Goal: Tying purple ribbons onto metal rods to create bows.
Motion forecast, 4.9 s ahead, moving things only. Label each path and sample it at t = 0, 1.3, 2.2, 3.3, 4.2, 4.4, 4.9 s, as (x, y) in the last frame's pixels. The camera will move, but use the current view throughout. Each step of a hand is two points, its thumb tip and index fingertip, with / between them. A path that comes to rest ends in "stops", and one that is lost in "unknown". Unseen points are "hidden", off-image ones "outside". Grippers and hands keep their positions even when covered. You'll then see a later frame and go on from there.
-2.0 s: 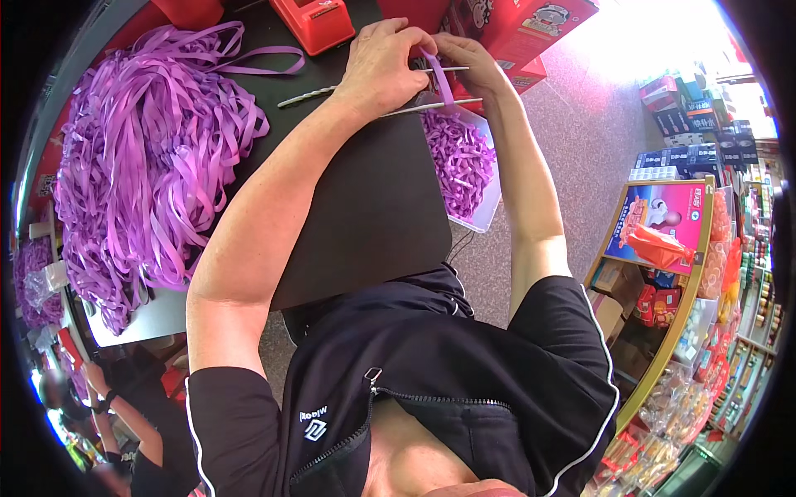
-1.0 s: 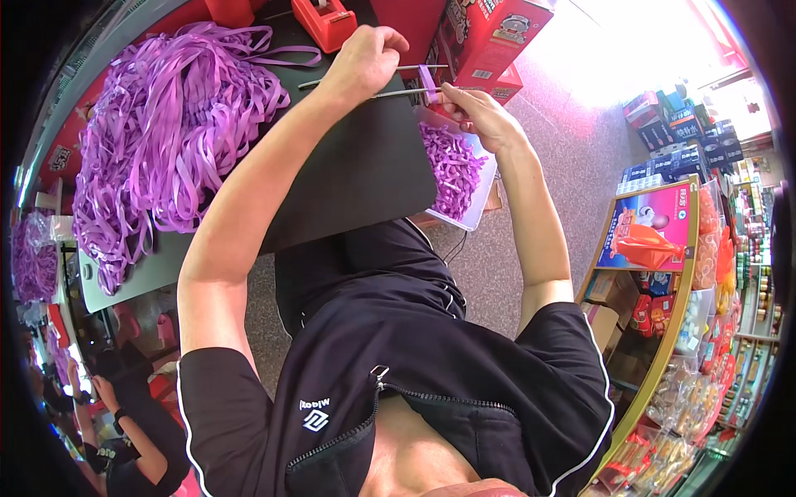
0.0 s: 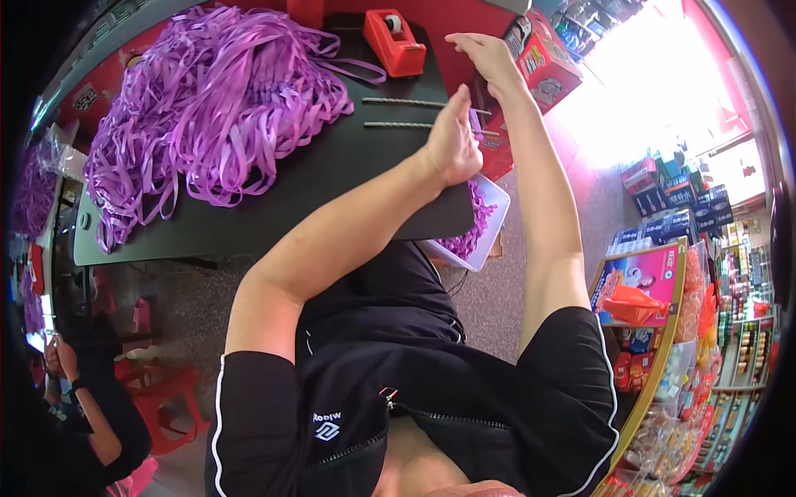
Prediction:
piece of clear tape: hidden hidden (415, 46) hidden (493, 113) (492, 111) (479, 110)
left hand: (459, 84)/(468, 101) (467, 85)/(491, 89) (463, 79)/(497, 85) (481, 113)/(488, 108) (480, 112)/(480, 111) (483, 111)/(481, 110) (479, 111)/(471, 102)
right hand: (455, 35)/(450, 36) (420, 51)/(421, 62) (421, 48)/(419, 59) (505, 104)/(490, 107) (511, 133)/(508, 125) (509, 96)/(498, 96) (491, 107)/(488, 110)

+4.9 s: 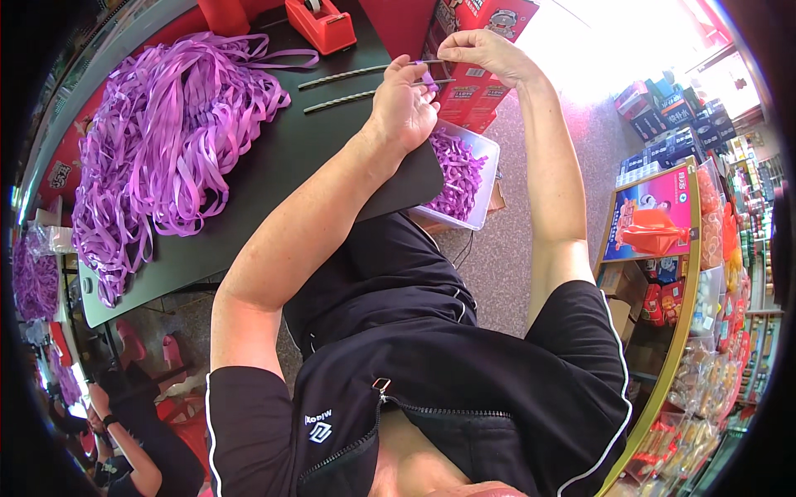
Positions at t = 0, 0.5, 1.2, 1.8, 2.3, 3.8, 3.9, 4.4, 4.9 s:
left hand: (426, 61)/(418, 55) (406, 59)/(418, 56) (409, 59)/(421, 55) (408, 59)/(416, 50) (406, 64)/(415, 57) (402, 59)/(430, 76) stops
right hand: (440, 54)/(440, 59) (423, 68)/(426, 73) (421, 78)/(434, 73) (448, 72)/(442, 79) (426, 82)/(401, 82) (444, 65)/(438, 77) (445, 65)/(439, 76) (444, 63)/(436, 77) (421, 83)/(410, 85)

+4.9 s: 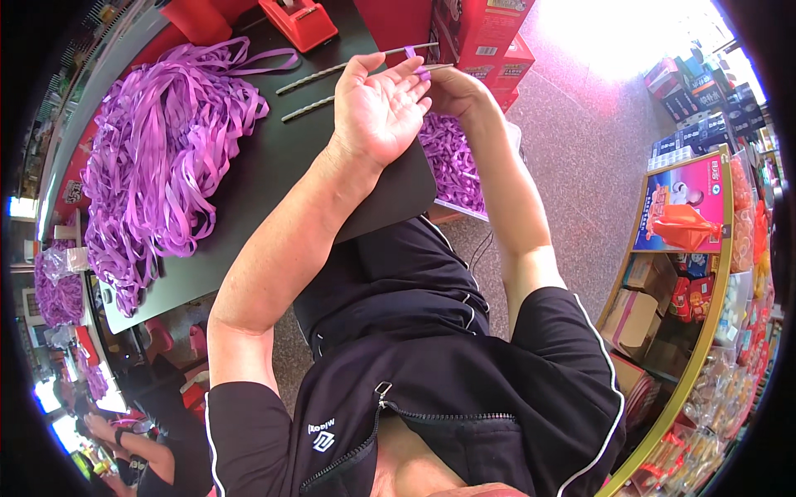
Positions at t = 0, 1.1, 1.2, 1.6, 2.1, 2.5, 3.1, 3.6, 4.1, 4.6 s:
purple ribbon: (417, 63) (416, 62) (420, 62) (421, 62) (424, 71) (420, 71) (427, 72) (428, 68) (436, 69) (439, 69)
left hand: (379, 54)/(422, 64) (381, 51)/(410, 56) (382, 49)/(410, 54) (380, 48)/(406, 54) (402, 46)/(421, 50) (393, 93)/(380, 52) (401, 100)/(387, 56) (402, 102)/(386, 56) unknown
right hand: (417, 68)/(406, 71) (425, 56)/(435, 58) (428, 57)/(436, 61) (425, 57)/(429, 67) (417, 54)/(416, 63) (413, 42)/(409, 49) (434, 57)/(427, 70) (435, 64)/(434, 77) (431, 45)/(424, 50) (437, 63)/(430, 60)

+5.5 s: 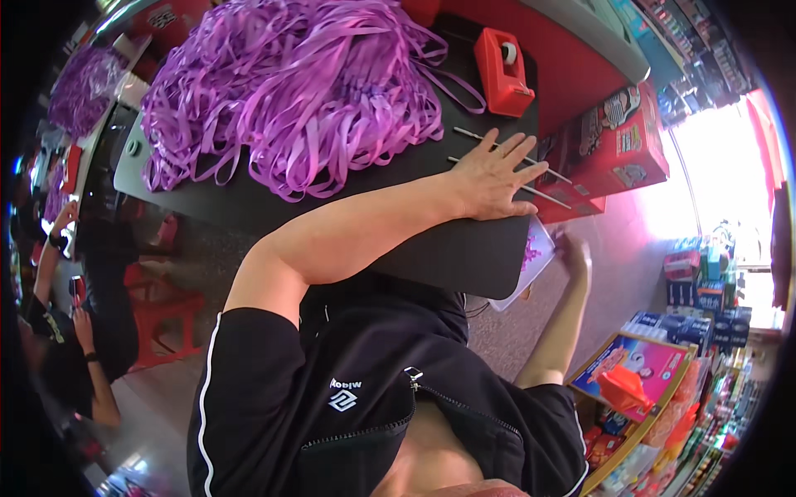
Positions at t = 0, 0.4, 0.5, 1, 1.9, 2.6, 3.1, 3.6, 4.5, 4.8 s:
purple ribbon: hidden hidden hidden hidden (405, 76) (390, 228) (352, 307) (460, 388) (548, 177) (542, 184)
left hand: (537, 209)/(548, 162) (519, 296)/(522, 292) (508, 306)/(511, 301) (413, 227)/(419, 216) (412, 227)/(417, 217) (349, 92)/(346, 58) (378, 92)/(390, 60) (364, 66)/(381, 36) (555, 158)/(555, 153) (554, 172)/(548, 164)
right hand: (564, 238)/(561, 239) (611, 194)/(606, 185) (595, 169)/(587, 156) (386, 96)/(399, 82) (430, 51)/(424, 33) (439, 270)/(416, 249) (383, 386)/(367, 378) (546, 388)/(537, 378) (558, 187)/(557, 179) (556, 188)/(552, 181)

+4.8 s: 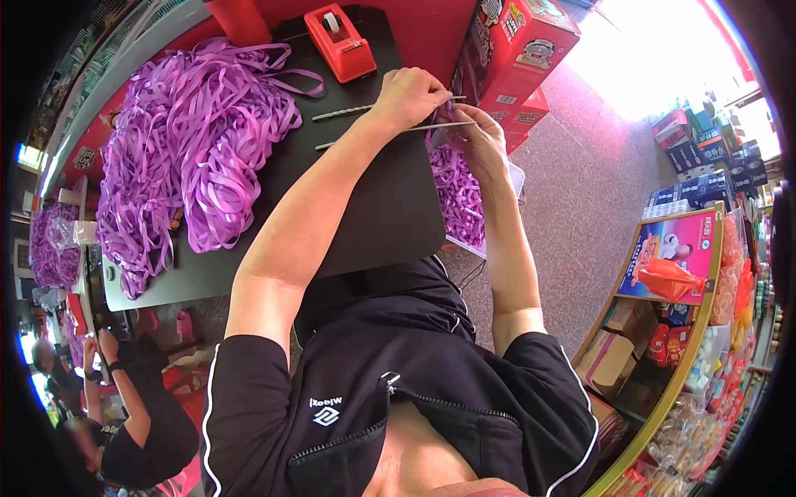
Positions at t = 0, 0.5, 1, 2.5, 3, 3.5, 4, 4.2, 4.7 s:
purple ribbon: (445, 116) (444, 121) (441, 129) (449, 141) (432, 146) (432, 161) (453, 194) (454, 198) (455, 206)
right hand: (461, 111)/(455, 107) (443, 115)/(439, 112) (436, 146)/(434, 140) (473, 173)/(472, 171) (431, 186)/(435, 181) (431, 231)/(428, 227) (464, 300)/(459, 293) (460, 314)/(455, 300) (456, 326)/(453, 308)

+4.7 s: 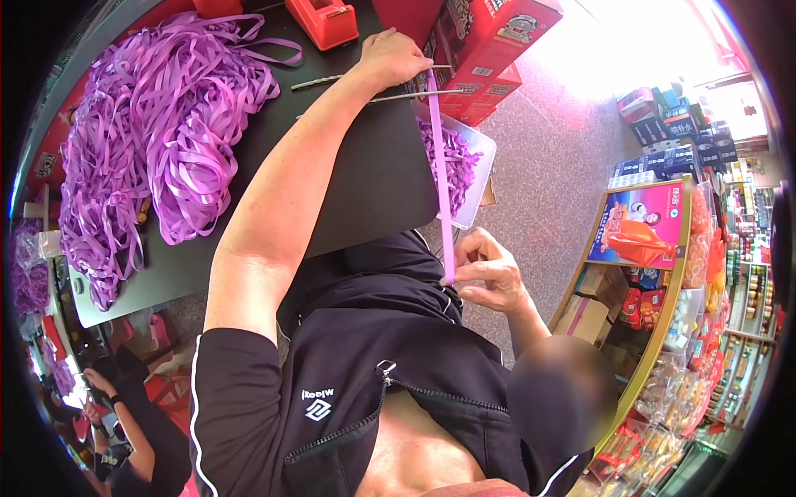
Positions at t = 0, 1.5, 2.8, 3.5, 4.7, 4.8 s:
purple ribbon: (442, 174) (422, 50) (442, 126) (426, 63) (431, 85) (433, 85)
left hand: (429, 64)/(421, 61) (415, 73)/(415, 80) (411, 73)/(419, 63) (414, 79)/(417, 69) (424, 73)/(424, 74) (432, 72)/(431, 78)
right hand: (454, 295)/(450, 277) outside (472, 194)/(456, 184) (432, 17)/(418, 24) (457, 78)/(434, 103) (458, 79)/(434, 103)

